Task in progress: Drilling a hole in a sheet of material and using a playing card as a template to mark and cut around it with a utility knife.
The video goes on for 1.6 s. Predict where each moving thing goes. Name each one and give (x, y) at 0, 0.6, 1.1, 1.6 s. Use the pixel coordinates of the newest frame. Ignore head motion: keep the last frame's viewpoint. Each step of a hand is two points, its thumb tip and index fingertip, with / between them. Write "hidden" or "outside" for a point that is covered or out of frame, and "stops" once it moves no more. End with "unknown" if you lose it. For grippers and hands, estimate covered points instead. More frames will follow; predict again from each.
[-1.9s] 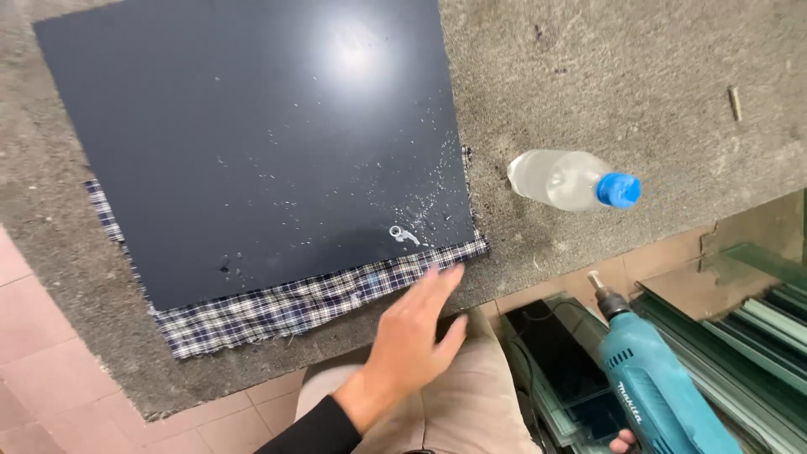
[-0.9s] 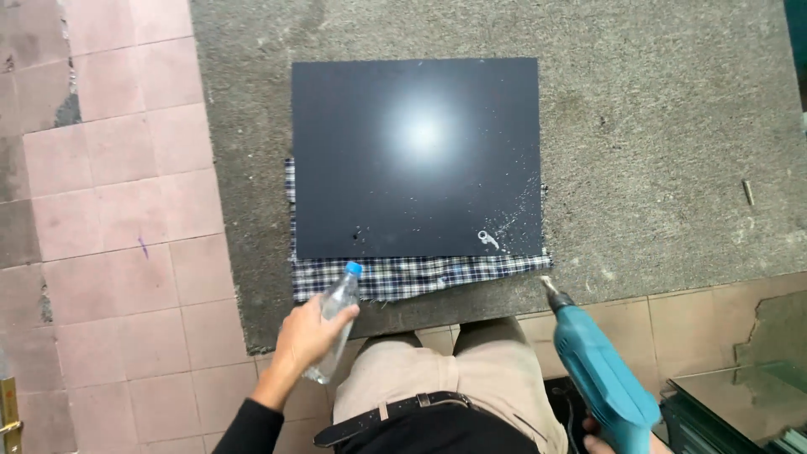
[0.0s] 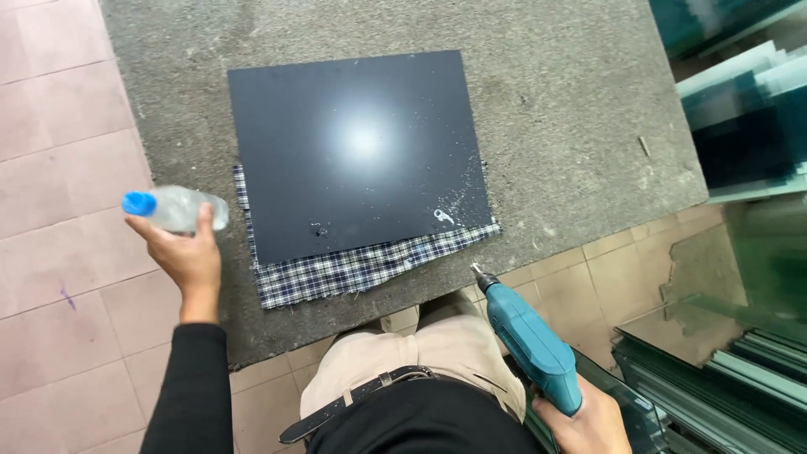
clear plastic water bottle with blue cap: (177, 208) (192, 198) stops
teal electric drill: (531, 343) (541, 352) (592, 291) (573, 175)
left hand: (208, 206)/(131, 212) (247, 250)/(228, 249) (306, 319)/(261, 304) (325, 352)/(294, 321)
right hand: (538, 399)/(535, 391) (546, 410)/(543, 405) (595, 347)/(587, 339) (588, 218)/(591, 209)

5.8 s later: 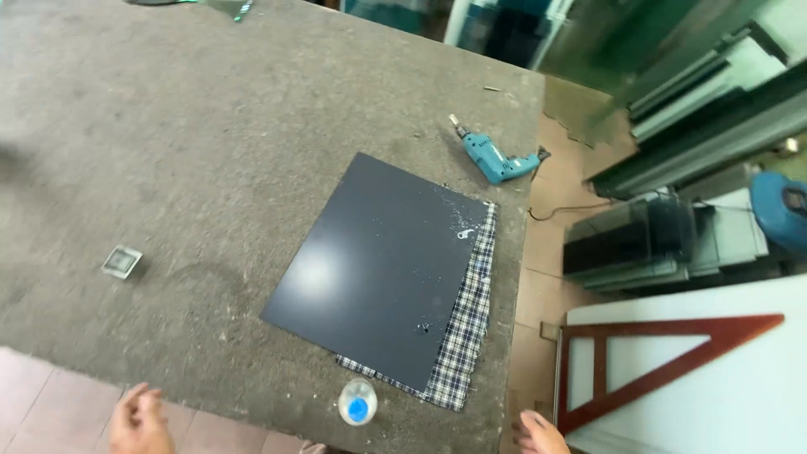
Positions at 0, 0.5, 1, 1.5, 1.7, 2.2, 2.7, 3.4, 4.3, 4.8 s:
folded playing card (clubs): (121, 262) (223, 299) (343, 343) (563, 419) (555, 399) (522, 293) (489, 239) (474, 232) stops

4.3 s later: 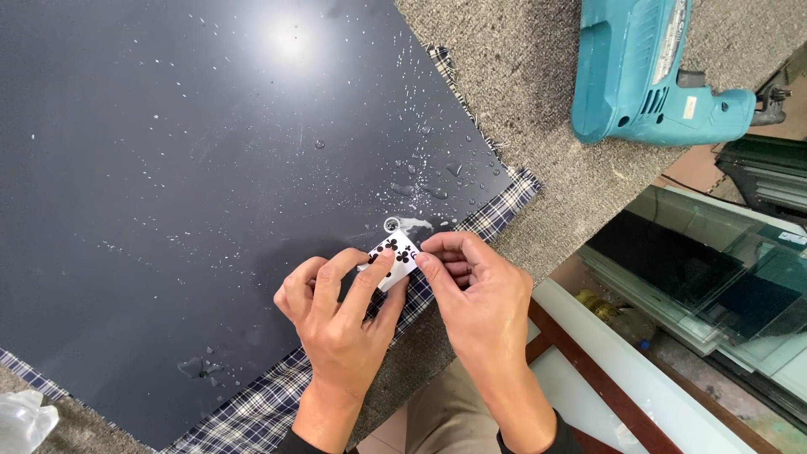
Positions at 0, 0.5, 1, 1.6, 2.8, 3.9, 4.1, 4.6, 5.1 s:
folded playing card (clubs): (393, 259) (391, 271) (376, 264) (378, 256) (377, 250) stops
left hand: (394, 259)/(391, 258) (403, 299)/(359, 258) (367, 250)/(382, 226) (385, 254)/(378, 245) (388, 247)/(384, 248) stops
right hand: (423, 256)/(422, 254) (420, 281)/(431, 277) (415, 300)/(420, 300) (417, 292)/(413, 283) (411, 264)/(409, 268) (415, 260)/(414, 263) stops

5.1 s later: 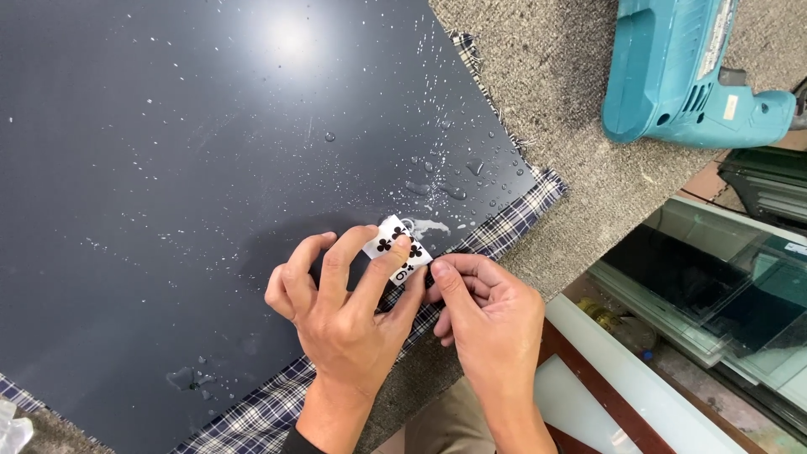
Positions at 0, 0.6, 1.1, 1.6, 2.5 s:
right hand: (438, 262)/(428, 270) (430, 255)/(428, 269) (431, 253)/(428, 271) (440, 265)/(434, 266) (427, 281)/(435, 248)

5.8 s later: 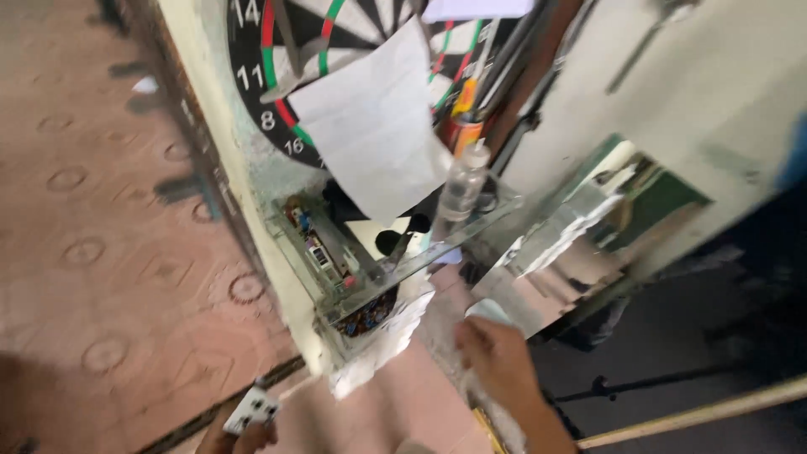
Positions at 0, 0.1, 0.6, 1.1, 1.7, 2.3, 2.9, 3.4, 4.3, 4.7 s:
folded playing card (clubs): (252, 411) (274, 399) (373, 403) (363, 404) outside hidden hidden hidden hidden hidden
left hand: (256, 420)/(267, 408) (280, 410)/(283, 423) (379, 408)/(384, 407) (371, 411)/(379, 415) outside unknown
right hand: (459, 327)/(462, 352) (461, 297)/(466, 323) (403, 255)/(402, 253) (409, 253)/(417, 246) (287, 397)/(288, 399) unknown

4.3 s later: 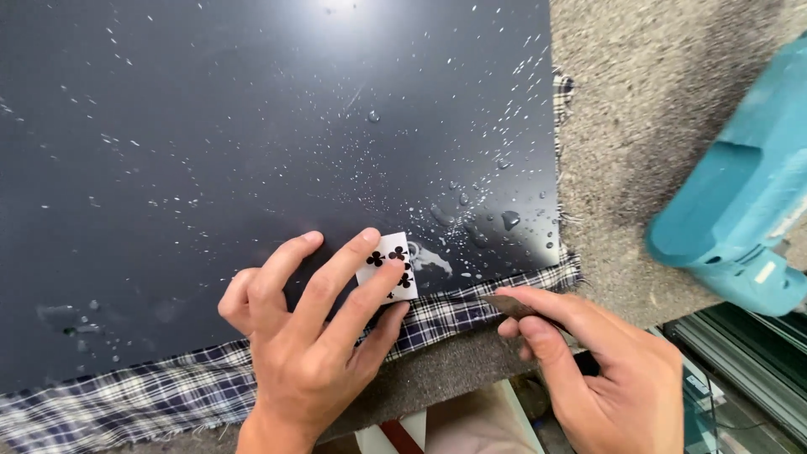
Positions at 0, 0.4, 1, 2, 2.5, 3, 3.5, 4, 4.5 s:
folded playing card (clubs): (386, 267) (391, 272) (392, 275) (397, 275) (397, 273) (395, 271) (392, 278) (397, 275) (403, 280)
thin metal knife blade: (520, 309) (518, 296) (455, 284) (451, 271) (448, 271) (445, 269) (438, 273) (430, 275) (426, 274)
left hand: (394, 284)/(396, 271) (402, 284)/(402, 281) (407, 295)/(404, 285) (414, 279)/(408, 286) (413, 272)/(406, 284) (412, 274)/(408, 276) (410, 290)/(396, 250) (390, 284)/(392, 257) (384, 265)/(396, 243)
right hand: (532, 311)/(504, 294) (521, 286)/(519, 283) (475, 274)/(468, 274) (477, 255)/(465, 263) (480, 258)/(466, 264) (472, 263)/(466, 263) (474, 273)/(457, 266) (471, 292)/(450, 274) (447, 366)/(453, 271)

